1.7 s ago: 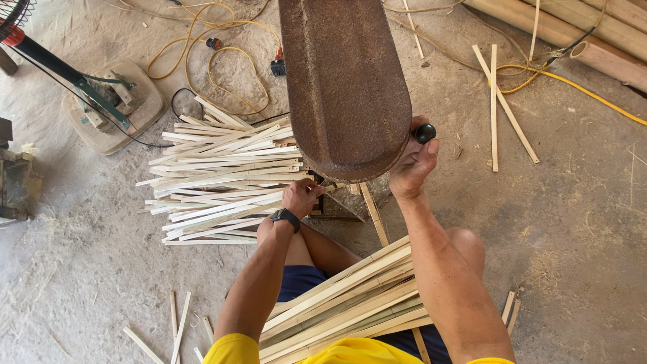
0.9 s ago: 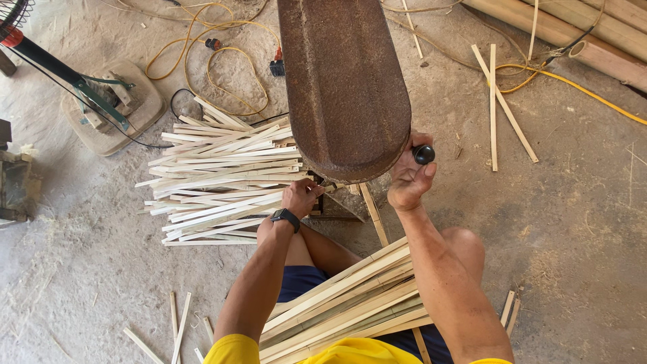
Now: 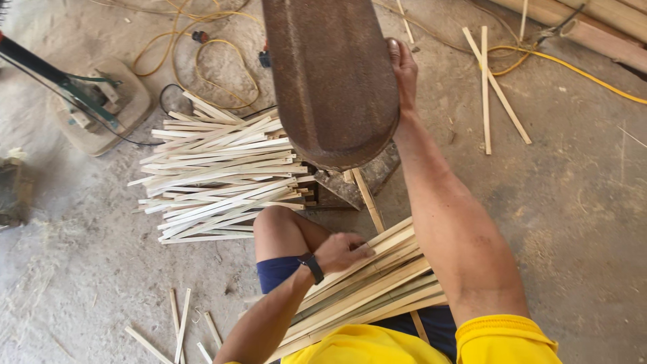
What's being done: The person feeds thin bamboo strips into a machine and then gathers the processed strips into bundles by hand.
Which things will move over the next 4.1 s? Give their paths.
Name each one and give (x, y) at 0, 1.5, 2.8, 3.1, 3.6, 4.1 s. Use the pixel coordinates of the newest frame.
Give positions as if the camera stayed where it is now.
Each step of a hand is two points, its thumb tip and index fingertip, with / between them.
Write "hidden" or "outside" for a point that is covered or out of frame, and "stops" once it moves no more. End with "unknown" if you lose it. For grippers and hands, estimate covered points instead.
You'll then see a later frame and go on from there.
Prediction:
drill press feed lever with black knob: (389, 45) (386, 43) (390, 50) (393, 58) (408, 106) (409, 130)
bundle of bamboo strips: (359, 283) (319, 239) (330, 263) stops
left hand: (369, 251)/(361, 241) (350, 238)/(353, 225) (312, 184)/(312, 178) stops
right hand: (392, 41)/(376, 42) (388, 46)/(370, 48) (389, 50)/(374, 51) (398, 59)/(380, 59) (416, 113)/(402, 100) (412, 130)/(400, 122)

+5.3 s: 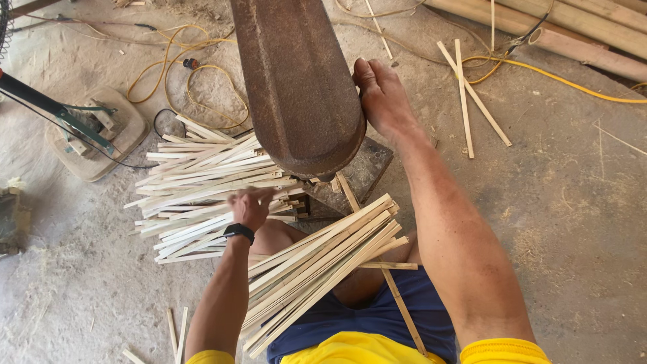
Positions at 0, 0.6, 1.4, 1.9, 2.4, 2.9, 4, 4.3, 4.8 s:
drill press feed lever with black knob: (361, 73) (362, 71) (365, 77) (376, 100) (378, 119) (382, 134) (370, 74) stops
thin bamboo strip: hidden (302, 236) (246, 211) (245, 211) (243, 212) (246, 212) hidden hidden hidden
thin bamboo strip: hidden hidden (290, 234) (290, 234) (290, 234) (290, 234) (290, 234) (287, 235) (245, 210)
left hand: (278, 197)/(276, 186) (329, 223)/(329, 217) (289, 197)/(288, 194) (290, 196)/(290, 193) (305, 190)/(299, 190) (308, 190)/(300, 192) (254, 231)/(248, 220) (329, 208)/(329, 201) (297, 193)/(296, 188)
right hand: (362, 62)/(357, 66) (362, 63)/(361, 65) (363, 68)/(357, 69) (378, 97)/(367, 105) (383, 118)/(370, 120) (386, 133)/(374, 132) (366, 68)/(358, 71) stops

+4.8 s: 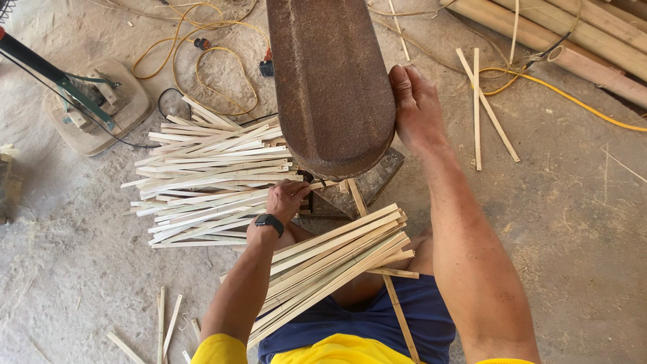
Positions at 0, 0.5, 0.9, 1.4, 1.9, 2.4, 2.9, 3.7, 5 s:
drill press feed lever with black knob: (397, 78) (400, 86) (405, 115) (406, 131) (406, 134) (392, 80) (396, 79) (399, 82) (408, 115)
thin bamboo strip: (253, 201) (254, 202) (254, 201) (254, 201) (254, 202) (221, 196) hidden hidden hidden
thin bamboo strip: hidden hidden hidden hidden hidden hidden (299, 246) (259, 209) (252, 204)
left hand: (307, 188)/(306, 183) (310, 189)/(308, 185) (310, 189)/(309, 186) (311, 189)/(309, 186) (309, 188)/(308, 186) (278, 193)/(277, 185) (339, 220)/(337, 218) (303, 200)/(304, 193) (308, 193)/(304, 186)
right hand: (398, 70)/(387, 74) (401, 81)/(388, 93) (407, 115)/(393, 119) (410, 133)/(395, 132) (411, 132)/(397, 131) (392, 70)/(389, 73) (393, 69)/(380, 76) (391, 75)/(379, 82) (403, 116)/(392, 110)

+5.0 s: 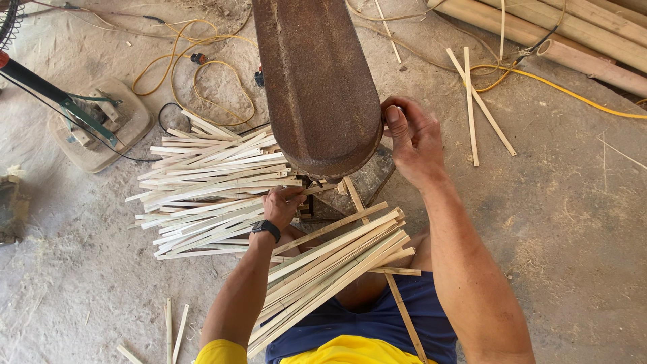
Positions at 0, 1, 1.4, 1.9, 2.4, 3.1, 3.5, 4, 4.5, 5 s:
drill press feed lever with black knob: (394, 112) (400, 139) (392, 109) (386, 88) (391, 92) (390, 92) (387, 92) (394, 113) (396, 124) (397, 130)
thin bamboo strip: (309, 237) (309, 237) (309, 237) (309, 237) (264, 217) (252, 209) stops
left hand: (305, 196)/(301, 189) (312, 194)/(310, 190) (312, 195)/(310, 191) (318, 209)/(319, 205) (311, 203)/(309, 199) (304, 193)/(302, 189) stops
right hand: (389, 114)/(379, 109) (395, 142)/(384, 133) (389, 109)/(378, 111) (376, 85)/(369, 88) (380, 93)/(373, 94) (379, 95)/(372, 96) (375, 92)/(368, 94) (384, 114)/(376, 111) (385, 125)/(378, 119) (388, 132)/(380, 124)

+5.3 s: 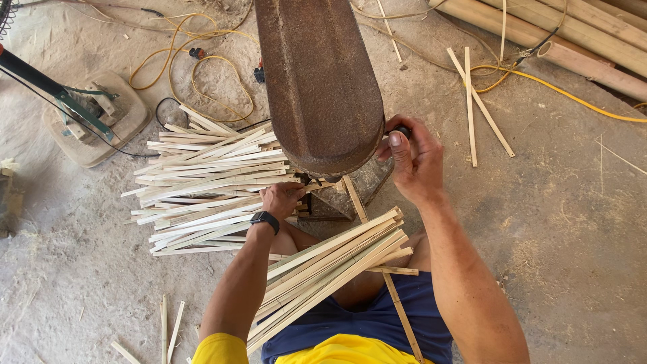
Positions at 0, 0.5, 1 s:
drill press feed lever with black knob: (401, 133) (398, 119) (393, 83)
thin bamboo strip: (250, 203) (250, 205) (228, 209)
left hand: (304, 190)/(302, 186) (304, 191)/(302, 186) (277, 195)/(275, 191)
right hand: (394, 135)/(385, 127) (393, 117)/(384, 113) (384, 83)/(376, 85)

